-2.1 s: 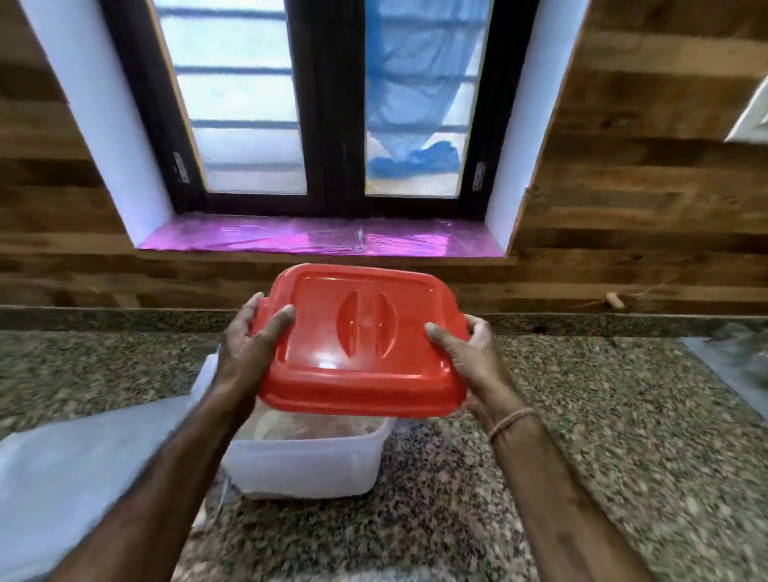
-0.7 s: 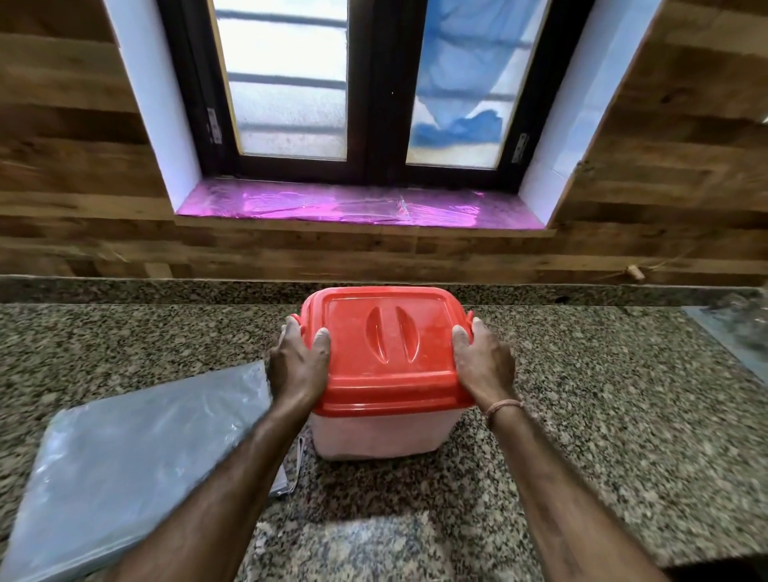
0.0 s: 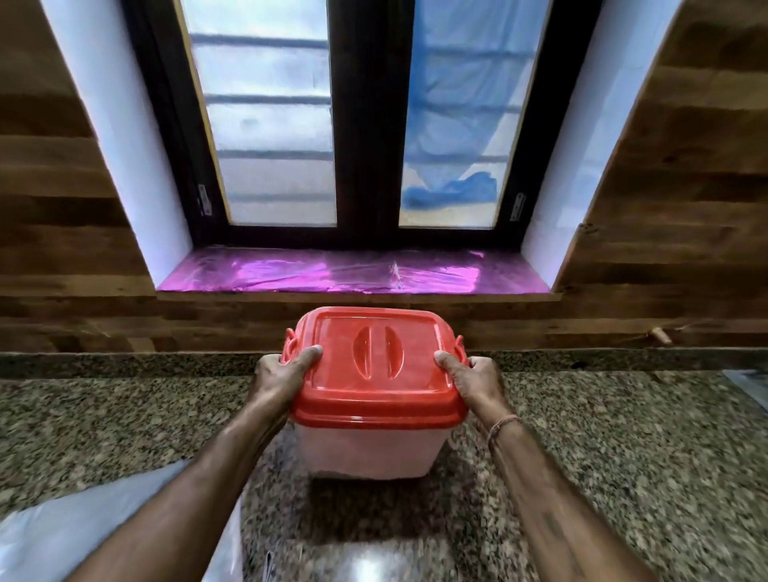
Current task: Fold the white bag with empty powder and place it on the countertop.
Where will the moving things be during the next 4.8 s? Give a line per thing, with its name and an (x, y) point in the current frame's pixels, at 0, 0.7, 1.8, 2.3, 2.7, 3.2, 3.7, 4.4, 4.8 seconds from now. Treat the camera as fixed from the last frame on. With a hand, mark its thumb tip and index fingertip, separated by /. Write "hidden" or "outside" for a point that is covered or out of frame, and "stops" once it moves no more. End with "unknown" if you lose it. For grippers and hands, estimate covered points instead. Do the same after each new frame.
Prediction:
red plastic lid: (377, 361) (387, 340) stops
translucent plastic box of powder: (372, 444) (385, 413) (393, 393) stops
white plastic bag: (84, 528) (84, 528) (135, 577) (176, 581) outside outside (171, 497) outside outside
left hand: (318, 347)/(309, 371) (337, 322)/(325, 344) outside outside outside outside (8, 512)/outside outside outside
right hand: (438, 354)/(445, 369) (439, 325)/(443, 340) outside outside outside outside (216, 498)/(224, 517) outside outside

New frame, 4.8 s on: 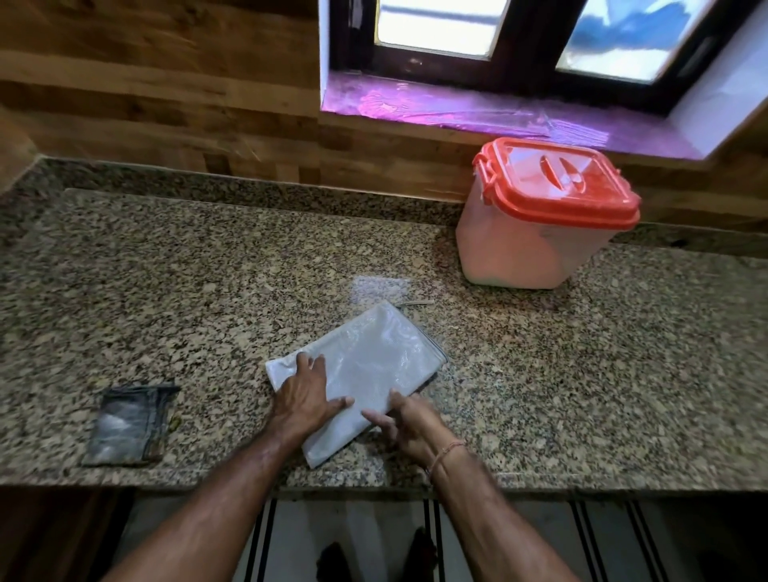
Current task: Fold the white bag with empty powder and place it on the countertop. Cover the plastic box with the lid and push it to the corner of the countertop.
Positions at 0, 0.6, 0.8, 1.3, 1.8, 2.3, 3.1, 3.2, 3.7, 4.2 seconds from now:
white plastic bag: (362, 372) (372, 387) (375, 377) (363, 330) (360, 384) outside outside outside outside outside
left hand: (352, 397)/(319, 359) (337, 359)/(332, 381) (338, 358)/(329, 370) (329, 330)/(327, 347) (339, 403)/(326, 400) outside outside outside outside outside
right hand: (385, 397)/(380, 398) (408, 359)/(406, 362) (421, 360)/(413, 369) (417, 340)/(419, 351) (406, 382)/(419, 366) (187, 506)/(198, 491) outside outside outside outside

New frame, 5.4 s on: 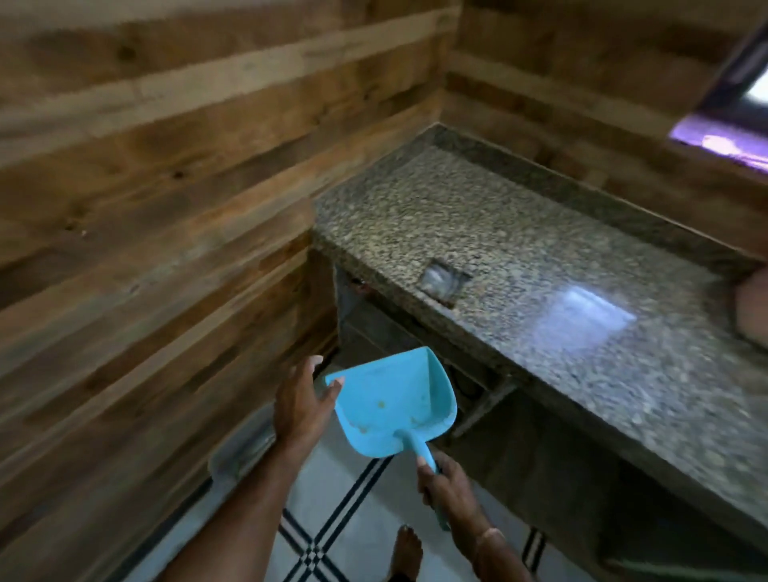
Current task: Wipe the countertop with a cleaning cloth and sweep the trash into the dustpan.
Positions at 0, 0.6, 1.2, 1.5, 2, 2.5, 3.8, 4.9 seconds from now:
blue dustpan: (392, 403) (461, 393) (470, 387) (493, 412) (584, 481) (622, 504) (656, 518) (674, 515)
dark gray cleaning cloth: (443, 282) (443, 282) (466, 283) (515, 290) (636, 400) (575, 347) (624, 364) (657, 314)
left hand: (341, 379)/(321, 364) (446, 308)/(431, 293) (463, 290)/(463, 277) (513, 294)/(510, 277) (630, 404)/(628, 398) (577, 352)/(572, 349) (623, 373)/(615, 370) (662, 320)/(654, 322)
right hand: (419, 464)/(418, 475) (469, 446)/(466, 462) (469, 443)/(467, 454) (487, 475)/(482, 486) (566, 542)/(561, 545) (607, 572)/(600, 568) (632, 580)/(629, 581) (659, 573)/(654, 571)

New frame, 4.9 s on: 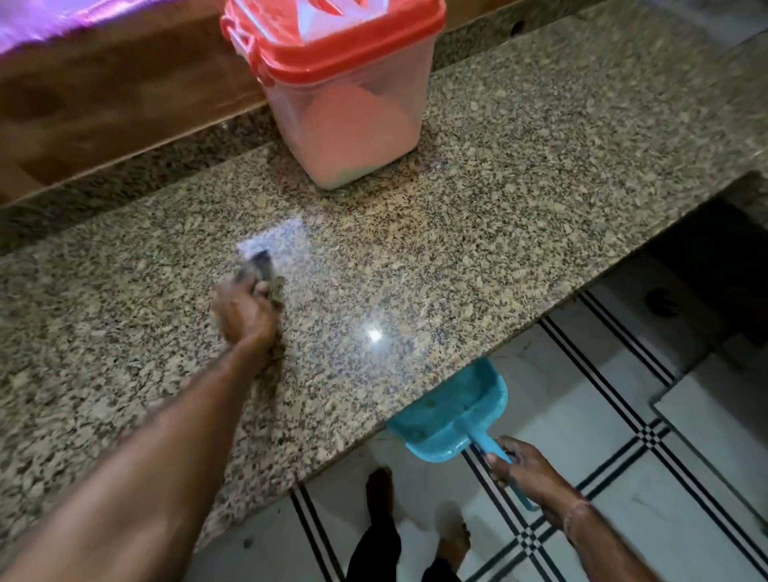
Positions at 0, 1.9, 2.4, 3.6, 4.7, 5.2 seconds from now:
blue dustpan: (451, 413) (514, 391) (523, 381) (565, 354) (516, 394) (495, 400)
dark gray cleaning cloth: (259, 269) (497, 263) (543, 252) (579, 258) (430, 245) (482, 299)
left hand: (266, 277)/(267, 280) (495, 251)/(487, 248) (550, 247)/(550, 241) (570, 259)/(587, 257) (417, 240)/(427, 238) (473, 293)/(484, 286)
right hand: (488, 458)/(485, 459) (575, 453)/(570, 439) (587, 439)/(581, 430) (607, 414)/(603, 419) (570, 463)/(566, 452) (542, 469)/(539, 463)

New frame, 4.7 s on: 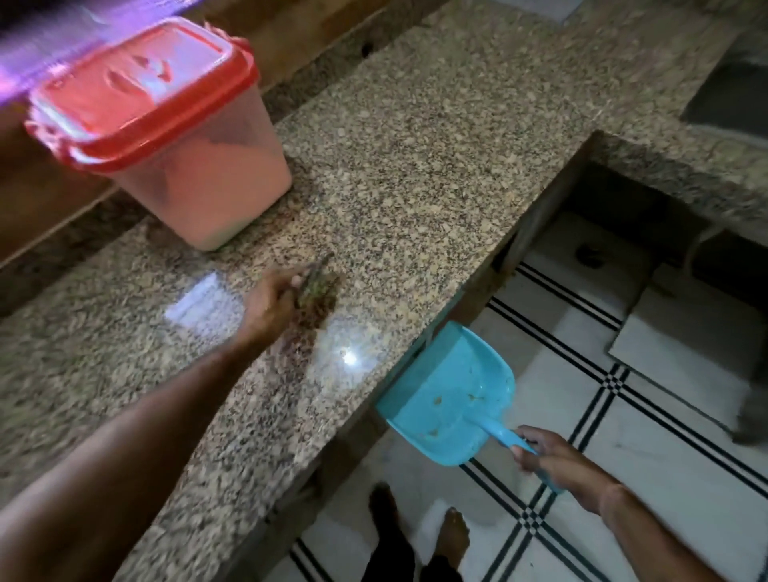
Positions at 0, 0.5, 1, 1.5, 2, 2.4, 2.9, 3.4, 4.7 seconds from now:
blue dustpan: (448, 395) (428, 408) (420, 429) (419, 435) (421, 438) (434, 444) (434, 430) (422, 409) (413, 416)
dark gray cleaning cloth: (314, 281) (374, 320) (340, 353) (296, 397) (269, 399) (324, 393) (364, 332) (400, 324) (397, 332)
left hand: (298, 281)/(311, 274) (362, 317)/(375, 306) (340, 356)/(347, 341) (291, 413)/(287, 385) (274, 402)/(275, 396) (328, 402)/(312, 389) (360, 340)/(352, 320) (399, 327)/(391, 325) (398, 339)/(389, 329)
right hand: (506, 450)/(506, 437) (479, 464)/(483, 456) (476, 497)/(472, 494) (478, 506)/(472, 497) (490, 497)/(482, 489) (506, 502)/(495, 495) (502, 489)/(493, 478) (477, 450)/(470, 441) (470, 455)/(463, 449)

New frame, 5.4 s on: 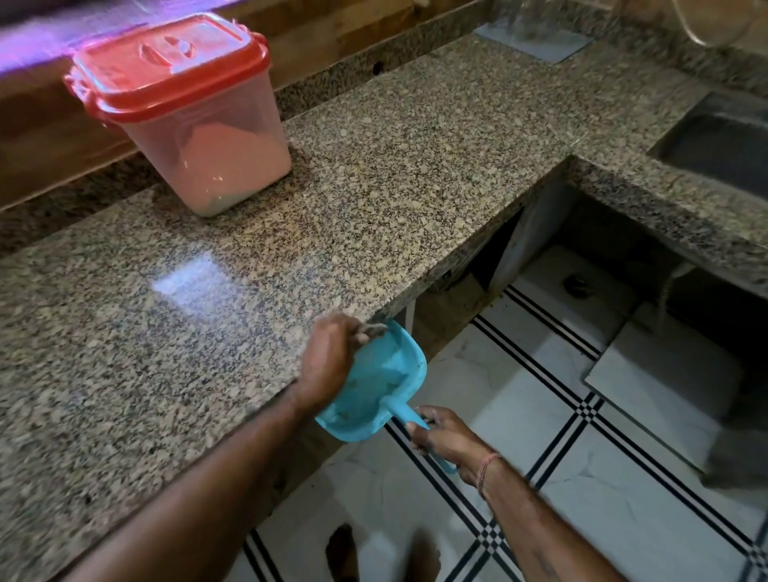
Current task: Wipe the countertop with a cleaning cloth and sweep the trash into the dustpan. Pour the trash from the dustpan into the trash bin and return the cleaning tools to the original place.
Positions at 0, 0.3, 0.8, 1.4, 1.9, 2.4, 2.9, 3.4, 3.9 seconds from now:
blue dustpan: (376, 384) (373, 382) (373, 383) (371, 381) (374, 385) (376, 406) outside outside outside
dark gray cleaning cloth: (370, 332) (366, 319) (359, 302) (364, 300) (384, 330) (365, 376) outside outside outside
left hand: (366, 331)/(360, 344) (355, 316)/(354, 319) (347, 300)/(344, 317) (355, 300)/(347, 316) (371, 327)/(367, 329) (362, 378)/(356, 380) outside outside outside
right hand: (409, 424)/(404, 418) (417, 426)/(413, 428) (417, 432)/(412, 427) (415, 428)/(411, 422) (412, 431)/(409, 426) (415, 450)/(410, 442) outside outside outside

